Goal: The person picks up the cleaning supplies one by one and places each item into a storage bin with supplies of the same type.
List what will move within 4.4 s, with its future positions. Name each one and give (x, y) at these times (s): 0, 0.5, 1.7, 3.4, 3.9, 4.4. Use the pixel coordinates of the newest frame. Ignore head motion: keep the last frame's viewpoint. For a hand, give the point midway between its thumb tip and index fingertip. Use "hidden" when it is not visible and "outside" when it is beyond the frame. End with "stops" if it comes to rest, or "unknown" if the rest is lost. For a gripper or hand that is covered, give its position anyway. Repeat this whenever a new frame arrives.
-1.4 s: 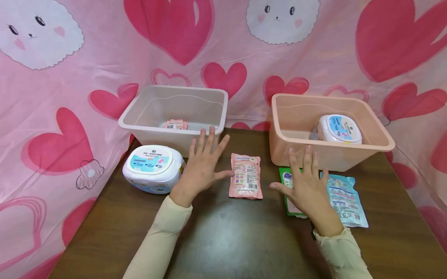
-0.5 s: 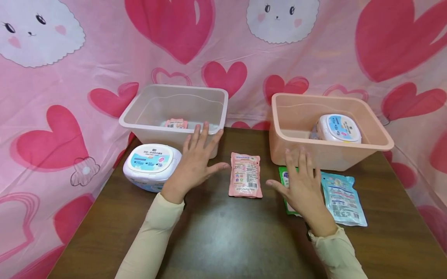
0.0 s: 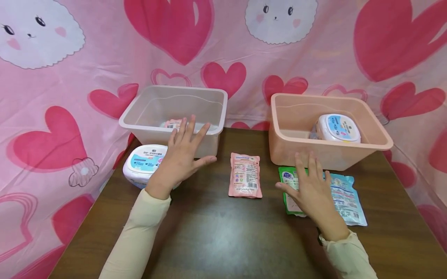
light blue refill pouch: (345, 200) (345, 200) (345, 200) hidden (341, 189) (328, 185)
left hand: (211, 142) (192, 131) (141, 105) (138, 111) stops
right hand: (288, 168) (306, 174) (359, 190) unknown

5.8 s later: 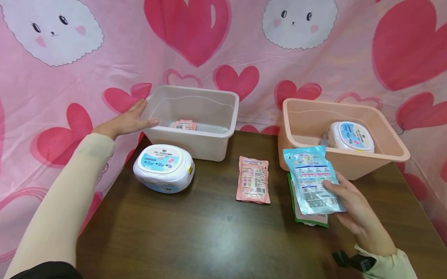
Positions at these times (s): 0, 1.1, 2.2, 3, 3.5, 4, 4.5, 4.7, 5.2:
light blue refill pouch: (313, 181) (292, 156) (254, 119) (246, 113) (243, 110) stops
right hand: (327, 176) (303, 153) (259, 111) (252, 107) (247, 102) (248, 100) (251, 100) (250, 100) (248, 97)

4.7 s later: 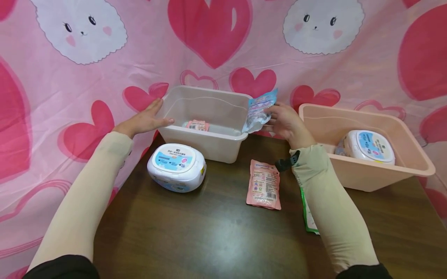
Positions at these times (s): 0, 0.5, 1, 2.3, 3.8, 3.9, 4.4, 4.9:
light blue refill pouch: (260, 112) (258, 110) (224, 131) stops
green refill pouch: (309, 217) (309, 217) (309, 217) (319, 206) (308, 205) (305, 204) (290, 194) (281, 175)
right hand: (266, 104) (264, 100) (269, 95) (329, 199) (315, 193) (312, 191) (298, 182) (290, 165)

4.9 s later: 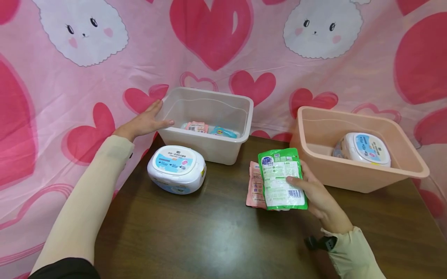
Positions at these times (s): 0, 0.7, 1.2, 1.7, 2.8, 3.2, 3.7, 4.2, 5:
green refill pouch: (282, 179) (278, 154) (268, 135) (261, 126) (252, 115) (251, 115) (251, 115) (228, 132) (228, 132)
right hand: (290, 168) (286, 142) (277, 123) (270, 114) (257, 103) (256, 101) (256, 101) (254, 108) (280, 178)

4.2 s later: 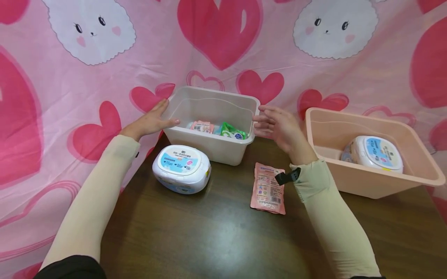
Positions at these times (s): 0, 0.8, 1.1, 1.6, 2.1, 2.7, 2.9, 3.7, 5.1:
pink refill pouch: (268, 188) (268, 188) (269, 189) (265, 188) (266, 188) (267, 188) (270, 180) (278, 142) (262, 122)
right hand: (261, 109) (286, 180) (289, 179) (284, 178) (279, 180) (279, 182) (283, 175) (292, 136) (275, 113)

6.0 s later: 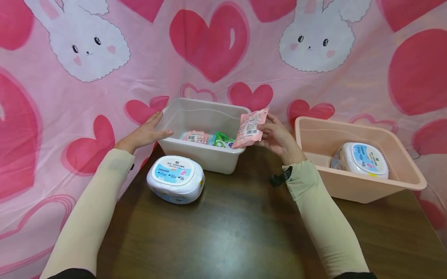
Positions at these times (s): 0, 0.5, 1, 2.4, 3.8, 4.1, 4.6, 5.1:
pink refill pouch: (251, 128) (226, 140) stops
right hand: (262, 117) (262, 113) (260, 122) (267, 139) (346, 151) (360, 154) (390, 156) (403, 160)

